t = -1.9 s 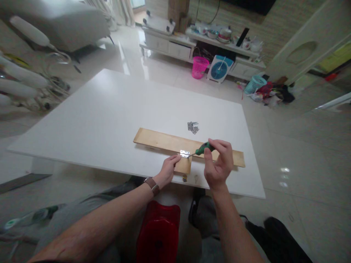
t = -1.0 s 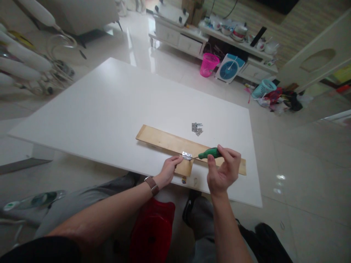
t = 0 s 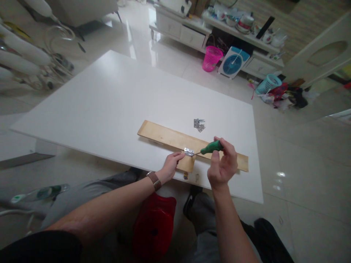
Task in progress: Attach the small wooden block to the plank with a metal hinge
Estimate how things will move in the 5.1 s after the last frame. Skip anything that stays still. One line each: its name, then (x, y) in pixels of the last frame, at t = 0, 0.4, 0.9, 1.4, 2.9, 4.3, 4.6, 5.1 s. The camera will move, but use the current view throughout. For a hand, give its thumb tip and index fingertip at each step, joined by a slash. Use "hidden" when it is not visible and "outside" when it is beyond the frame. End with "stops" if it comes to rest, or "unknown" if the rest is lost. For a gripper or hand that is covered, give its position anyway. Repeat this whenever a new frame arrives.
right hand: (215, 152)/(221, 140) (216, 151)/(218, 138) (211, 148)/(218, 140) (209, 149)/(218, 141) (213, 152)/(218, 143) (215, 153)/(217, 139) (212, 152)/(213, 141) (216, 153)/(213, 141)

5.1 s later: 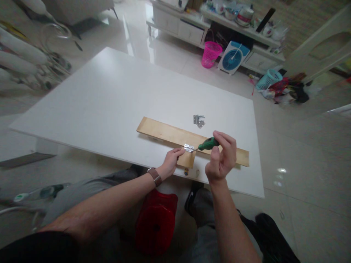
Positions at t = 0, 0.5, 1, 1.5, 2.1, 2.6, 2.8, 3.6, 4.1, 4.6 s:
right hand: (215, 147)/(212, 134) (214, 145)/(215, 132) (208, 143)/(211, 137) (209, 143)/(212, 134) (217, 147)/(215, 131) (214, 145)/(214, 132) (209, 143)/(210, 136) stops

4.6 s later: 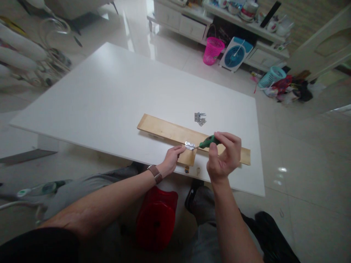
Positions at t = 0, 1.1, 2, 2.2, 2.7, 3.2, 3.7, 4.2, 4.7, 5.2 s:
green-handled screwdriver: (206, 142) (205, 142) (206, 143) (206, 141) (207, 143) (233, 145) (224, 165) (210, 166) (190, 167) (189, 165)
small wooden block with metal hinge: (187, 157) (187, 157) (187, 157) (187, 157) (187, 156) (188, 155) (186, 146) (194, 141) stops
left hand: (188, 148)/(187, 149) (187, 148)/(186, 149) (188, 148)/(187, 149) (188, 148)/(186, 149) (188, 148)/(187, 148) (186, 147)/(186, 148) (182, 143)/(181, 142) (181, 136)/(182, 132) (181, 134)/(182, 132) (178, 131)/(178, 130)
right hand: (212, 143)/(213, 134) (213, 143)/(213, 134) (210, 141)/(213, 135) (213, 142)/(212, 132) (207, 143)/(214, 135) (237, 145)/(262, 140) (223, 166)/(238, 161) (210, 170)/(218, 169) (194, 175)/(188, 177) (191, 174)/(187, 175)

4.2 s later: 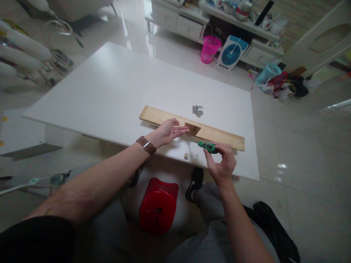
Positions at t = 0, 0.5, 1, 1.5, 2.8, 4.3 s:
green-handled screwdriver: (206, 146) (189, 150) (188, 148) (202, 144) (218, 133) (229, 126)
small wooden block with metal hinge: (192, 129) (192, 128) (192, 128) (191, 128) (191, 128) (187, 142)
left hand: (180, 124)/(181, 121) (180, 122)/(180, 121) (177, 118)/(177, 118) (181, 130)/(181, 131) (189, 141)/(188, 145) (184, 132)/(185, 139)
right hand: (206, 150)/(212, 147) (192, 157)/(187, 158) (190, 156)/(186, 157) (203, 147)/(213, 142) (225, 127)/(237, 124) (247, 119)/(253, 122)

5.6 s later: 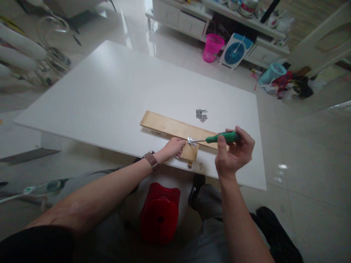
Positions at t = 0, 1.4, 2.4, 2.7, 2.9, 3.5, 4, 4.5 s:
green-handled screwdriver: (217, 138) (202, 136) (203, 133) (203, 133) (203, 133) (204, 134) (205, 130) (204, 130)
right hand: (218, 138)/(236, 128) (198, 140)/(210, 128) (205, 139)/(212, 122) (204, 136)/(212, 121) (208, 137)/(214, 120) (205, 136)/(214, 122) (212, 136)/(218, 120) (205, 132)/(214, 120)

